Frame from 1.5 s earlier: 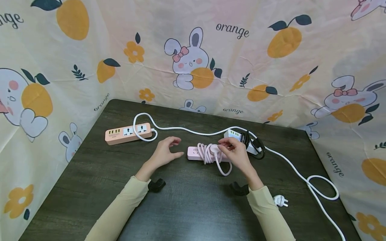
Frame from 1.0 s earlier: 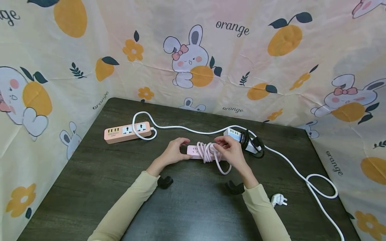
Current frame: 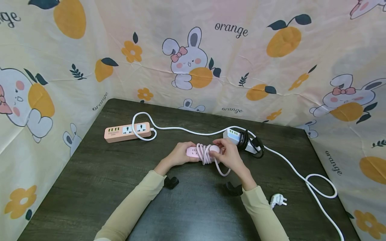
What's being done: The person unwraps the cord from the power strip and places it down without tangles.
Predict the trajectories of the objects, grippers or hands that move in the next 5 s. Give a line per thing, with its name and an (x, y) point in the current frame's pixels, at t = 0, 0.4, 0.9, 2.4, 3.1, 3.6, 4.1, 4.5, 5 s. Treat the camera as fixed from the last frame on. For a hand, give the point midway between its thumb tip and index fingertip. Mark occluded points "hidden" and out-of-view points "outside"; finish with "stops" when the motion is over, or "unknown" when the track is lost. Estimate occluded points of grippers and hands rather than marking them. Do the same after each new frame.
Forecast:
pink power strip with pink cord: (206, 153) (205, 152) (201, 151) (188, 140) (179, 123) (185, 135) (183, 135) (176, 126) (169, 117)
left hand: (197, 154) (198, 152) (193, 152) (170, 139) (163, 128) (166, 135) (165, 137) (160, 130) (150, 122)
right hand: (211, 148) (212, 148) (209, 150) (244, 130) (240, 151) (250, 111) (316, 108) (334, 137) (281, 163)

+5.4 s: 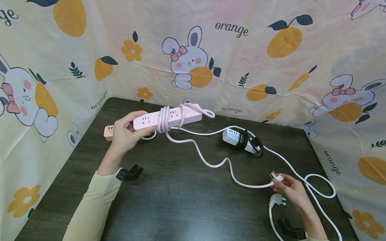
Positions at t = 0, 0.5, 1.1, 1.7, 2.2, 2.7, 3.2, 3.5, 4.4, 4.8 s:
pink power strip with pink cord: (168, 118) (167, 118) (170, 121) (170, 122) (171, 122) (173, 124) (174, 127) (175, 137) (171, 134) (164, 120)
left hand: (149, 122) (148, 123) (150, 125) (150, 126) (151, 126) (153, 127) (154, 130) (156, 137) (151, 134) (146, 125)
right hand: (274, 178) (271, 190) (265, 184) (248, 167) (217, 153) (193, 148) (193, 149) (217, 129) (237, 128) (261, 141)

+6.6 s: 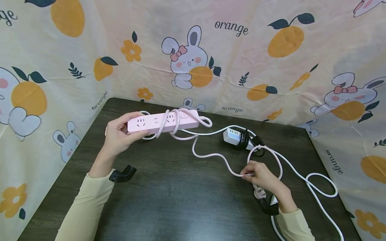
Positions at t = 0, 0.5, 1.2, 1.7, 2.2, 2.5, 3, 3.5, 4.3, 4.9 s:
pink power strip with pink cord: (163, 122) (168, 124) (169, 126) (169, 127) (170, 130) (169, 128) (164, 120) (167, 131) (148, 115) (119, 136)
left hand: (144, 125) (148, 128) (149, 129) (150, 130) (150, 131) (149, 131) (146, 125) (146, 131) (130, 119) (101, 138)
right hand: (242, 177) (237, 177) (206, 146) (190, 145) (205, 132) (220, 127) (214, 148) (220, 122) (255, 147) (290, 138)

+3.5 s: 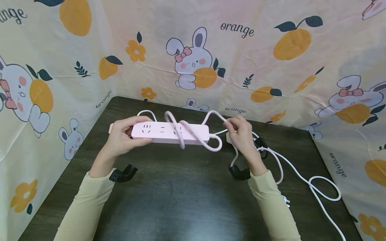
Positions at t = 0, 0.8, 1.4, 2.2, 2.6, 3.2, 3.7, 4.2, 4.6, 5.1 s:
pink power strip with pink cord: (171, 133) (153, 116) (123, 138) (115, 156) (119, 159) (122, 163) (126, 164) (142, 165) stops
left hand: (151, 133) (134, 120) (105, 139) (96, 160) (102, 162) (104, 167) (107, 170) (120, 161) (135, 154) (155, 150)
right hand: (225, 123) (260, 150) (295, 140) (293, 173) (281, 187) (272, 190) (269, 189) (269, 183) (266, 177) (262, 169)

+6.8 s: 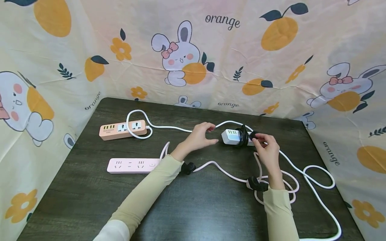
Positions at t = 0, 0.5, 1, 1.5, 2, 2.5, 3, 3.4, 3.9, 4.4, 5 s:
white power strip with black cord: (241, 137) (241, 137) (242, 137) (241, 137) (243, 134) (227, 128) (211, 130) (200, 134) (194, 138) stops
left hand: (217, 135) (228, 133) (232, 136) (231, 140) (233, 131) (217, 126) (198, 130) (186, 136) (181, 139) stops
right hand: (256, 137) (259, 134) (258, 133) (255, 132) (259, 130) (248, 121) (229, 123) (217, 129) (211, 135) stops

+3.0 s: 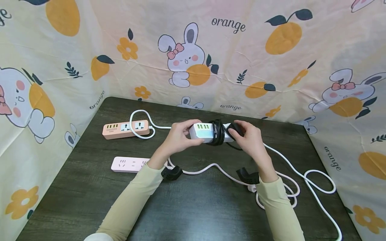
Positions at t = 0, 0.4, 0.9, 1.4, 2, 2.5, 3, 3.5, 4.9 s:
white power strip with black cord: (214, 133) (203, 136) (198, 140) (197, 139) (196, 140) (195, 137) (187, 127) (184, 130) (177, 126)
left hand: (202, 132) (190, 137) (185, 141) (185, 141) (184, 142) (181, 139) (170, 130) (167, 131) (155, 127)
right hand: (232, 126) (220, 131) (214, 137) (214, 136) (213, 137) (219, 130) (224, 135) (263, 109) (274, 111)

